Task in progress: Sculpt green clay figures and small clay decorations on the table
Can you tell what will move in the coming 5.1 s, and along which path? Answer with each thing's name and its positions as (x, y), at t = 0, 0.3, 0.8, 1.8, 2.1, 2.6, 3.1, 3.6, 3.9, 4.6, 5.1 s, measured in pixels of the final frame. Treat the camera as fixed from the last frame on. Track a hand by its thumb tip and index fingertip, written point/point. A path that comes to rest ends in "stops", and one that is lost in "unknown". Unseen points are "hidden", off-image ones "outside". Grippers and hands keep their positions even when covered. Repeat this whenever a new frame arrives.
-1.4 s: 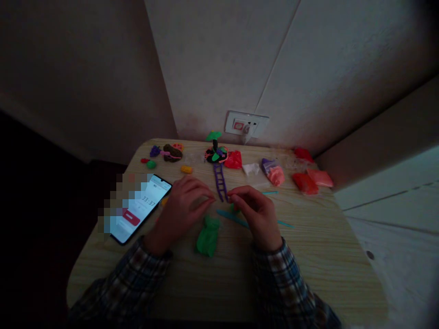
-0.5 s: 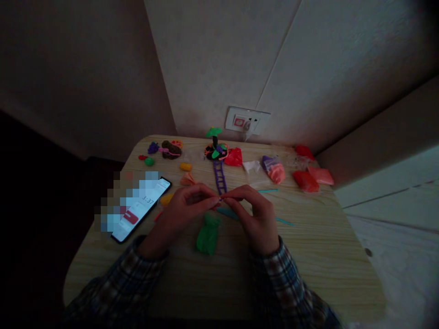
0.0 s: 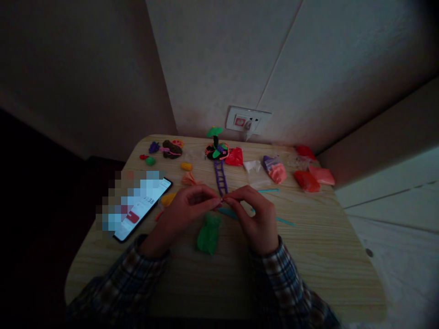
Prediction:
left hand: (222, 201)/(218, 204) (224, 201)/(219, 206) (222, 201)/(218, 206) (223, 201)/(219, 206) (223, 201)/(218, 205) (222, 201)/(219, 205) (221, 200)/(218, 204) (222, 201)/(219, 206) (221, 199)/(220, 204) (215, 192)/(220, 189) (216, 193)/(219, 190)

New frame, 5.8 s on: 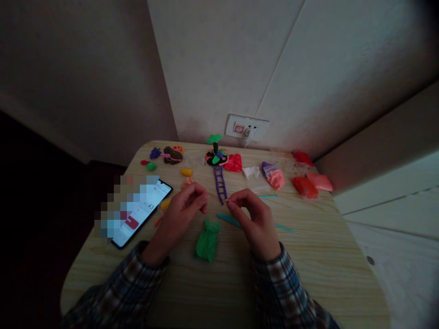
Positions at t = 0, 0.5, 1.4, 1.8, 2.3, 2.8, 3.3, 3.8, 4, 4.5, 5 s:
left hand: (209, 194)/(205, 203) (210, 194)/(208, 200) (212, 198)/(209, 201) (210, 202)/(212, 209) (209, 204)/(215, 209) (209, 207)/(217, 207) (213, 197)/(215, 196) (219, 206)/(218, 207) (221, 207)/(219, 208) (216, 202)/(220, 202) (223, 209)/(220, 207)

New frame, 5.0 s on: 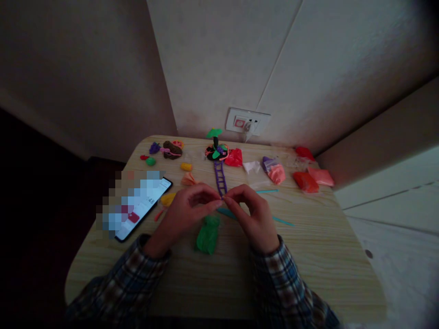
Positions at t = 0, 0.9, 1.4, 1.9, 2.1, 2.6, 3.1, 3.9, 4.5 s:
left hand: (223, 203)/(220, 201) (218, 197)/(220, 196) (217, 194)/(213, 198) (215, 193)/(213, 195) (218, 195)/(212, 197) (221, 198)/(214, 198) (218, 196)/(219, 196) (220, 198)/(220, 190) (221, 199)/(221, 186)

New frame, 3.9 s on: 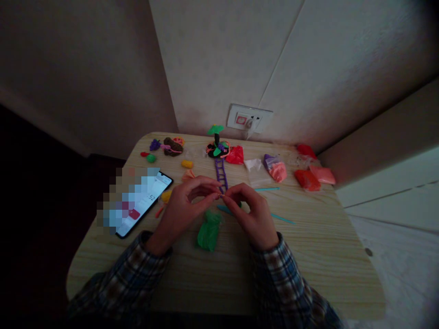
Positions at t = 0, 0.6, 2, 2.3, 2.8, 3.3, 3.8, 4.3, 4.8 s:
small green clay head: (238, 204) (238, 204) (238, 204) (238, 204) (238, 204) (238, 204) (235, 192) (234, 195) (234, 197)
tiny pink clay decoration: (222, 195) (222, 196) (223, 196) (222, 194) (233, 190) (250, 185) (247, 185) (241, 189) (239, 191)
left hand: (221, 195)/(221, 187) (221, 196)/(222, 183) (222, 195)/(217, 180) (222, 197)/(220, 184) (221, 195)/(219, 185) (236, 209)/(238, 195) (234, 195)/(235, 187) stops
right hand: (224, 197)/(224, 200) (224, 197)/(224, 200) (223, 197)/(224, 200) (223, 196)/(224, 200) (234, 190)/(235, 194) (250, 185)/(251, 190) (250, 185)/(249, 190) (242, 191)/(243, 197) (241, 191)/(242, 204)

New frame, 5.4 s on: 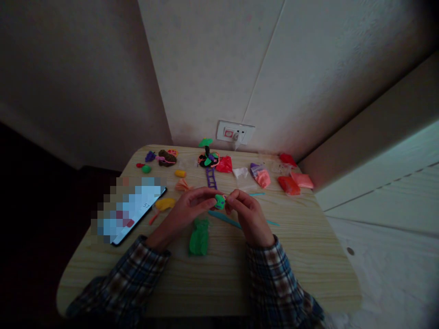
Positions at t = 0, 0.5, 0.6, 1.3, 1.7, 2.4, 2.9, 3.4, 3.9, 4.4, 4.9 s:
left hand: (220, 201)/(224, 195) (220, 200)/(223, 194) (220, 200)/(223, 194) (220, 201)/(223, 195) (217, 197)/(219, 192) (217, 198)/(222, 197) (218, 204)/(225, 205) (219, 206)/(224, 206) (218, 202)/(224, 203) (195, 181)/(194, 181) (183, 208)/(185, 205)
right hand: (225, 197)/(229, 208) (235, 194)/(232, 198) (233, 195)/(230, 199) (229, 195)/(227, 199) (220, 203)/(225, 190) (216, 207)/(222, 195) (214, 214)/(218, 198) (214, 215)/(216, 201) (217, 212)/(220, 198) (226, 205)/(225, 197) (225, 210)/(223, 199)

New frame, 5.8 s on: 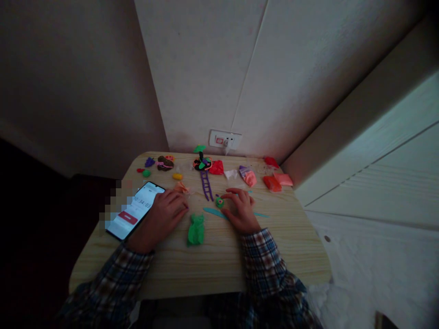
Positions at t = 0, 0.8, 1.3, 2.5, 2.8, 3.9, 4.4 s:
small purple clay ball: hidden (207, 207) (217, 195) (217, 195) hidden hidden hidden
left hand: (188, 208)/(188, 208) (211, 207)/(204, 210) (209, 207)/(202, 213) (196, 202)/(202, 199) (214, 209)/(218, 197) (218, 202)/(219, 191) (214, 203)/(218, 196)
right hand: (224, 209)/(221, 198) (209, 209)/(207, 208) (209, 208)/(209, 212) (229, 196)/(227, 200) (230, 195)/(228, 199) (228, 198)/(228, 196) (225, 198)/(226, 200)

